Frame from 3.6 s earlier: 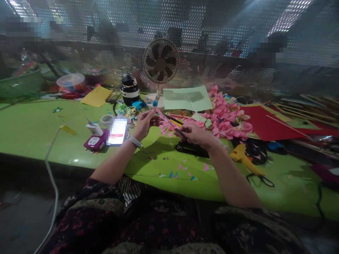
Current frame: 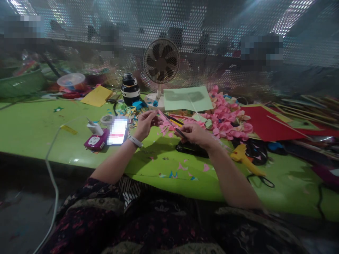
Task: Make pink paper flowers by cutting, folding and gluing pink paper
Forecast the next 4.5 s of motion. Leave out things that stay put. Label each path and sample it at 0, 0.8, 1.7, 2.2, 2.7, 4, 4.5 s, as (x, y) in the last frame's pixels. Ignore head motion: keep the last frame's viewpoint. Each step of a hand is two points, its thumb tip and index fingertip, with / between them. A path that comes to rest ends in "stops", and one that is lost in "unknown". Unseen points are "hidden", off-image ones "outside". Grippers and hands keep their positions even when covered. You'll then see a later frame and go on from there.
purple-handled scissors: (176, 129) (176, 129) (177, 129) (177, 129) (177, 129) (176, 129) (176, 142)
small pink paper strip: (160, 114) (162, 114) (162, 115) (162, 115) (163, 115) (163, 116) (161, 128)
left hand: (158, 110)/(158, 114) (160, 112)/(160, 116) (162, 114)/(160, 117) (161, 114)/(159, 116) (162, 115)/(160, 116) (160, 112)/(160, 117) (153, 113)/(167, 117)
right hand: (172, 136)/(181, 136) (172, 135)/(181, 136) (172, 134)/(181, 135) (171, 135)/(180, 135) (171, 135)/(180, 136) (169, 133)/(177, 137) (164, 141)/(177, 144)

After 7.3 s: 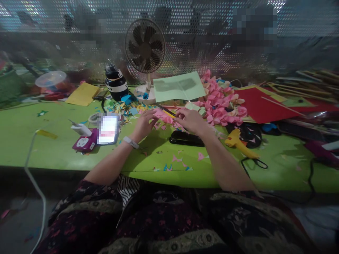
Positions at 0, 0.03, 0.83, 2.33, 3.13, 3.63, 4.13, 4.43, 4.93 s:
small pink paper strip: (156, 116) (157, 116) (168, 120) (165, 116) (159, 112) (158, 110) (160, 117) (161, 116) (166, 116)
left hand: (158, 119)/(158, 120) (159, 119)/(159, 120) (168, 125)/(169, 121) (163, 118)/(164, 117) (159, 114)/(159, 116) (158, 113)/(158, 116) (160, 115)/(159, 117) (162, 116)/(161, 117) (164, 118)/(166, 118)
right hand: (175, 119)/(176, 118) (174, 119)/(175, 117) (167, 116)/(170, 119) (165, 115)/(167, 118) unknown

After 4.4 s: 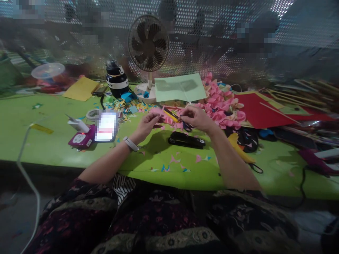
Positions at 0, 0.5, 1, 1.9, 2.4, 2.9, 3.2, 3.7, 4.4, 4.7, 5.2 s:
right hand: (180, 120)/(181, 119) (172, 123)/(174, 122) (171, 123)/(173, 123) (169, 125)/(170, 125) (168, 122)/(167, 121) (167, 124)/(165, 123) (166, 124)/(164, 124) (164, 122)/(163, 121) (167, 119)/(165, 121) (164, 123)/(163, 122) (164, 124)/(163, 121)

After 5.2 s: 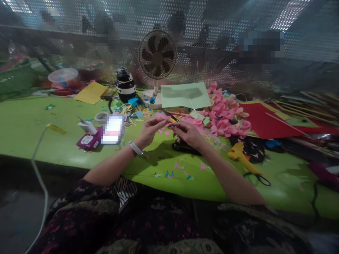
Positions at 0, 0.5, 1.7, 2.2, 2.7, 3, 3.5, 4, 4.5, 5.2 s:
small pink paper strip: (169, 123) (170, 122) (168, 123) (167, 122) (168, 122) (165, 121) (170, 125) (171, 127) (177, 127) (172, 122)
left hand: (167, 121)/(165, 122) (169, 122)/(166, 122) (166, 119)/(163, 120) (164, 117)/(162, 119) (164, 118)/(163, 118) (160, 114)/(158, 115) (166, 121)/(165, 124) (169, 123)/(167, 127) (175, 130)/(176, 128) (168, 122)/(167, 121)
right hand: (170, 129)/(168, 127) (171, 127)/(170, 128) (171, 127)/(171, 130) (169, 130)/(171, 130) (169, 129)/(170, 129) (169, 130)/(171, 131) (174, 125)/(174, 124) (167, 133)/(169, 135) (177, 120)/(178, 124) (177, 121)/(176, 131)

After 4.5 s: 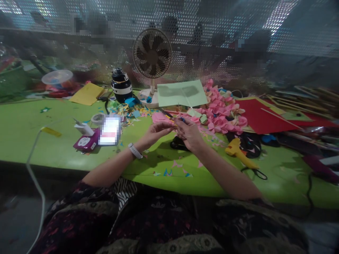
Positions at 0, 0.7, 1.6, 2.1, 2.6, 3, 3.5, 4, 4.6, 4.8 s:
small pink paper strip: (174, 125) (168, 120) (167, 121) (167, 121) (167, 122) (168, 122) (166, 121) (170, 124) stops
left hand: (172, 129)/(173, 126) (165, 121)/(164, 120) (167, 125)/(166, 123) (167, 125)/(166, 123) (168, 125)/(166, 124) (168, 124)/(166, 123) (162, 117)/(161, 119) (169, 124)/(167, 126) (169, 126)/(170, 127) (167, 122)/(167, 123)
right hand: (173, 119)/(175, 122) (173, 119)/(174, 130) (170, 124)/(170, 131) (170, 124)/(173, 133) (170, 126)/(171, 134) (171, 126)/(167, 129) (170, 127)/(171, 133) (172, 120)/(176, 123) (172, 119)/(177, 124) (177, 115)/(176, 125)

